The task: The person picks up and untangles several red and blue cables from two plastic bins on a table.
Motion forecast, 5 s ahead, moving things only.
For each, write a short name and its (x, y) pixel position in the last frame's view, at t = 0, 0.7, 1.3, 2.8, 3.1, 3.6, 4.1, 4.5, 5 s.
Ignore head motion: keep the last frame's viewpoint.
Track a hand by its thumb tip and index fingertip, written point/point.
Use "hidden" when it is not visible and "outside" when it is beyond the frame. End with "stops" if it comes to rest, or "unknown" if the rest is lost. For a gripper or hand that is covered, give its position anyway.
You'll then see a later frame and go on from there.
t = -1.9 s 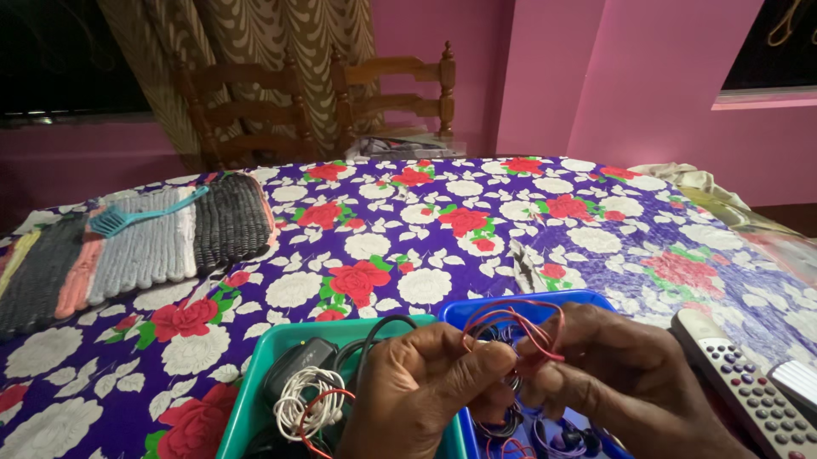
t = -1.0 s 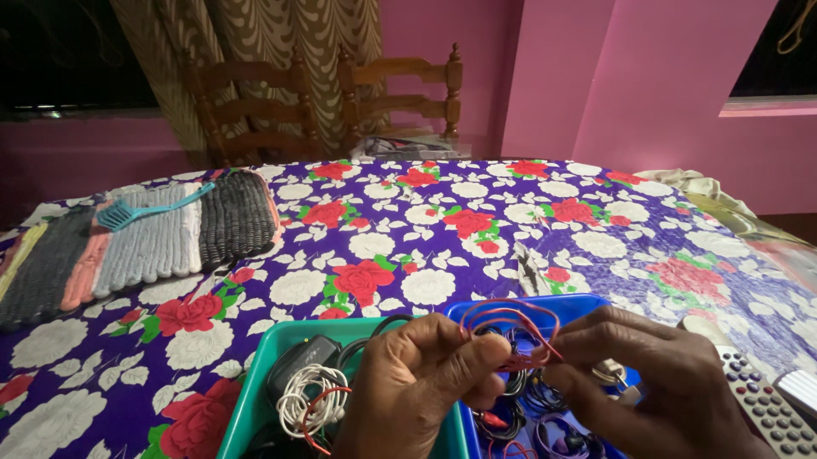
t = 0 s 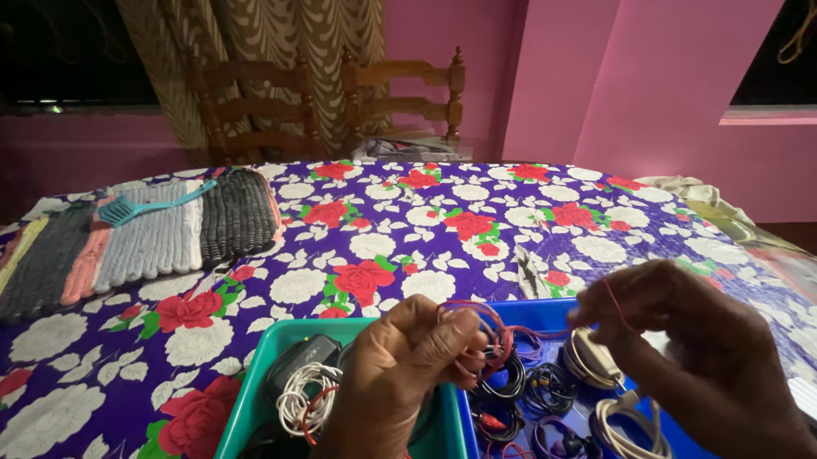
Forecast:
thin red wire coil: (483, 334) (524, 376) (527, 371) (509, 364) (512, 365) (525, 364) (517, 363) (528, 375) (522, 363)
left hand: (462, 320)/(460, 336) (522, 399)/(515, 357) (516, 371)/(522, 378) (516, 390)/(520, 383) (521, 382)/(494, 352) (522, 382)/(521, 400) (484, 338)/(512, 378) (500, 353)/(527, 397) (491, 334)/(513, 376)
right hand: (605, 334)/(605, 312) (540, 402)/(525, 353) (548, 388)/(545, 385) (538, 400)/(524, 377) (541, 390)/(543, 382) (563, 379)/(554, 367) (577, 355)/(556, 367) (552, 385)/(542, 393) (566, 364)/(547, 365)

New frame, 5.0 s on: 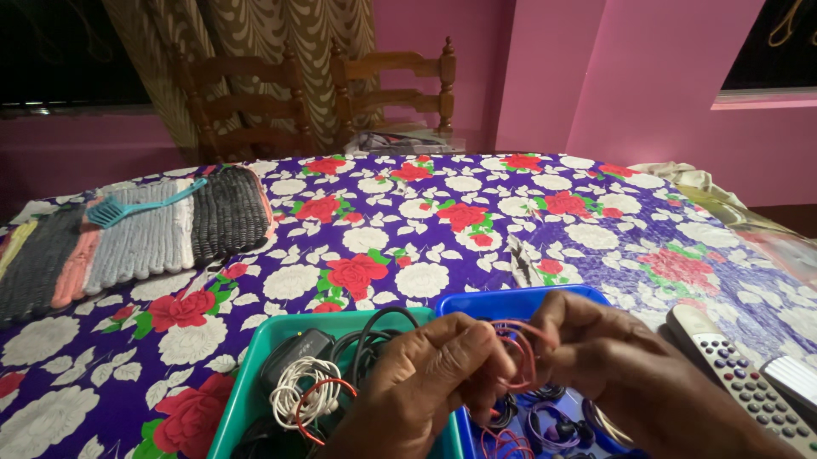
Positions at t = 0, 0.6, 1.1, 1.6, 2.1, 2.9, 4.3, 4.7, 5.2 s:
thin red wire coil: (513, 356) (497, 332) (518, 355) (519, 370) (515, 366) (518, 374) (500, 338) (489, 330) (466, 308)
left hand: (481, 328)/(504, 368) (439, 303)/(481, 334) (496, 345)/(520, 351) (508, 350)/(532, 365) (487, 331)/(517, 346) (490, 338)/(518, 350) (472, 319)/(496, 327) (464, 313)/(485, 318) (450, 302)/(467, 300)
right hand: (556, 356)/(538, 357) (541, 373)/(533, 362) (538, 373)/(529, 365) (539, 370)/(543, 382) (558, 386)/(537, 361) (543, 373)/(532, 381) (566, 319)/(557, 315) (565, 314)/(567, 301) (533, 380)/(525, 360)

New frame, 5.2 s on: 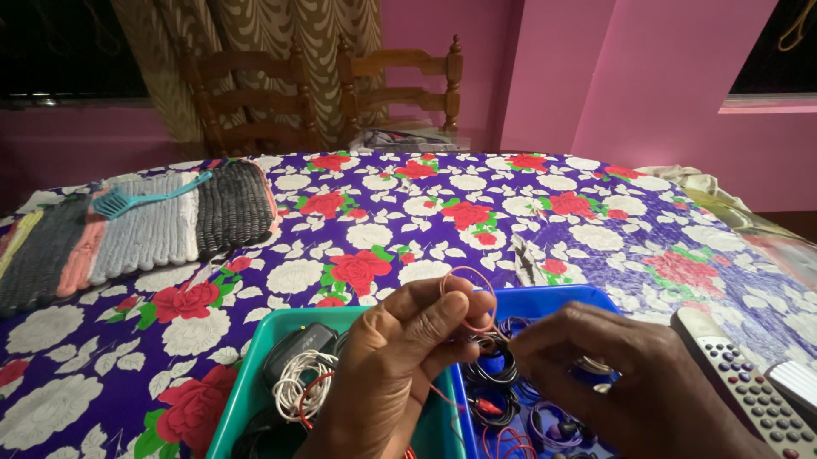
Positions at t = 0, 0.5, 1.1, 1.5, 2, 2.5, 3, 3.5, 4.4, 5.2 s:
thin red wire coil: (468, 303) (497, 320) (523, 369) (526, 366) (508, 346) (501, 347) (504, 340) (505, 341) (504, 363) (501, 345)
left hand: (453, 296)/(470, 295) (490, 326)/(502, 314) (528, 438)/(530, 379) (538, 387)/(522, 387) (519, 362)/(521, 363) (498, 371)/(508, 364) (514, 356)/(497, 331) (504, 343)/(504, 331) (502, 347)/(517, 361) (508, 351)/(509, 352)
right hand: (534, 377)/(526, 356) (521, 425)/(499, 379) (534, 385)/(530, 366) (545, 345)/(535, 319) (540, 386)/(532, 351) (520, 395)/(491, 350) (525, 378)/(515, 340) (537, 373)/(539, 330) (551, 401)/(513, 377) (532, 350)/(527, 324)

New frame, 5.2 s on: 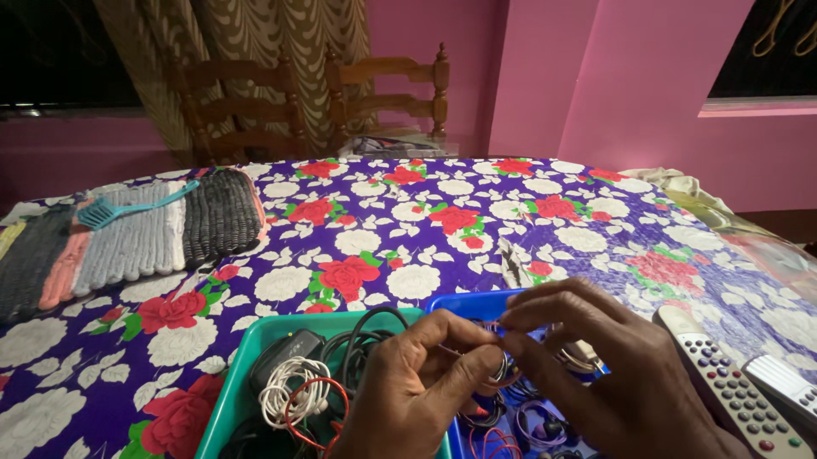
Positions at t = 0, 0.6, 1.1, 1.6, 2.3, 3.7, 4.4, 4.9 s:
thin red wire coil: (485, 348) (493, 345) (495, 349) (512, 359) (456, 338) (465, 361) (481, 364) (469, 359)
left hand: (492, 354)/(493, 355) (490, 350)/(494, 355) (486, 348)/(482, 336) (493, 377)/(502, 340) (439, 321)/(436, 319) (472, 359)/(458, 356) (494, 391)/(484, 374) (441, 349)/(482, 337)
right hand: (515, 352)/(510, 326) (515, 366)/(507, 338) (524, 345)/(520, 352) (534, 361)/(531, 374) (486, 423)/(479, 395) (550, 294)/(541, 324) (509, 360)/(490, 359) (485, 413)/(471, 386)

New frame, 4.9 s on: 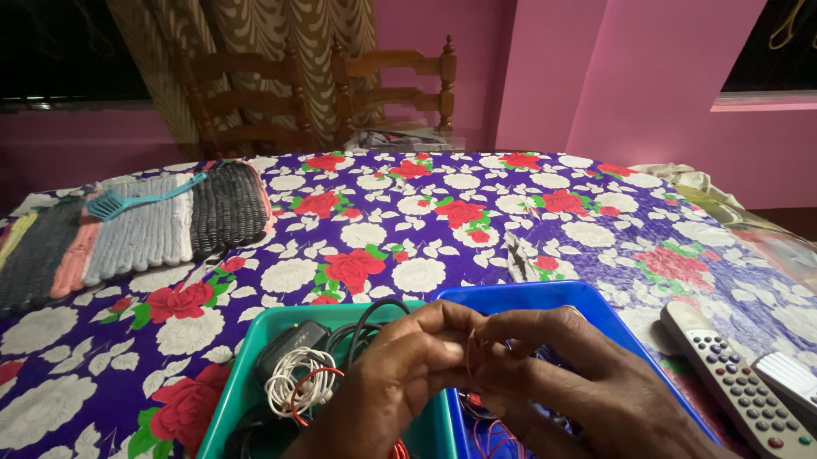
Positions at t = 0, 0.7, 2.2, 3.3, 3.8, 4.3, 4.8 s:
thin red wire coil: (475, 353) (480, 327) (471, 319) (475, 324) (481, 327) (480, 326) (445, 308)
left hand: (447, 342)/(489, 331) (456, 320)/(472, 311) (450, 305)/(462, 297) (456, 310)/(469, 303) (462, 313)/(473, 305) (457, 316)/(468, 306) (424, 302)/(435, 293)
right hand: (491, 407)/(477, 380) (515, 393)/(526, 375) (480, 445)/(482, 391) (465, 454)/(454, 424) outside/(434, 414) (463, 456)/(466, 438) (529, 326)/(521, 326)

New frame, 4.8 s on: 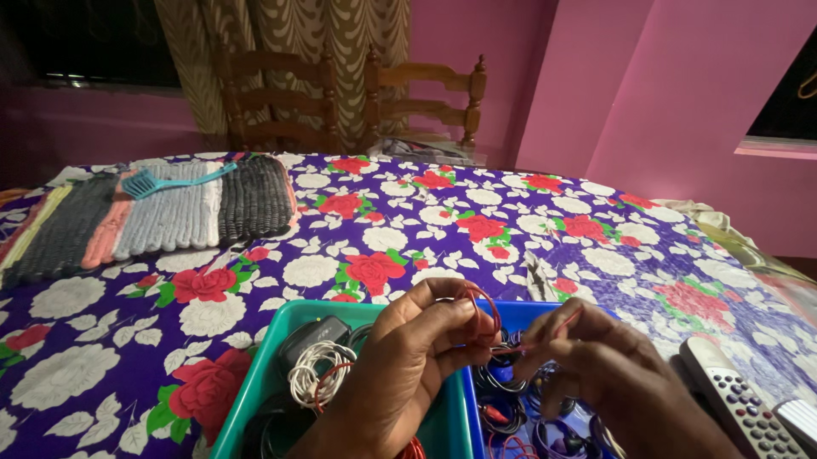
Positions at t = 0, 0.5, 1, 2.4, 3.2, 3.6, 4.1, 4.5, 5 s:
thin red wire coil: (477, 315) (495, 342) (489, 319) (511, 354) (519, 383) (518, 384) (523, 361) (512, 319) (514, 320)
left hand: (462, 305)/(471, 298) (489, 336)/(487, 330) (471, 301)/(477, 301) (508, 350)/(500, 343) (469, 315)/(518, 344) (504, 346)/(516, 346) (507, 335)/(515, 326) (483, 312)/(487, 293) (491, 318)/(490, 293)
right hand: (558, 342)/(547, 341) (578, 310)/(552, 312) (572, 306)/(543, 305) (562, 322)/(540, 319) (550, 354)/(528, 346) (548, 367)/(522, 356) (565, 335)/(540, 319) (532, 365)/(526, 362) (535, 367)/(530, 367)

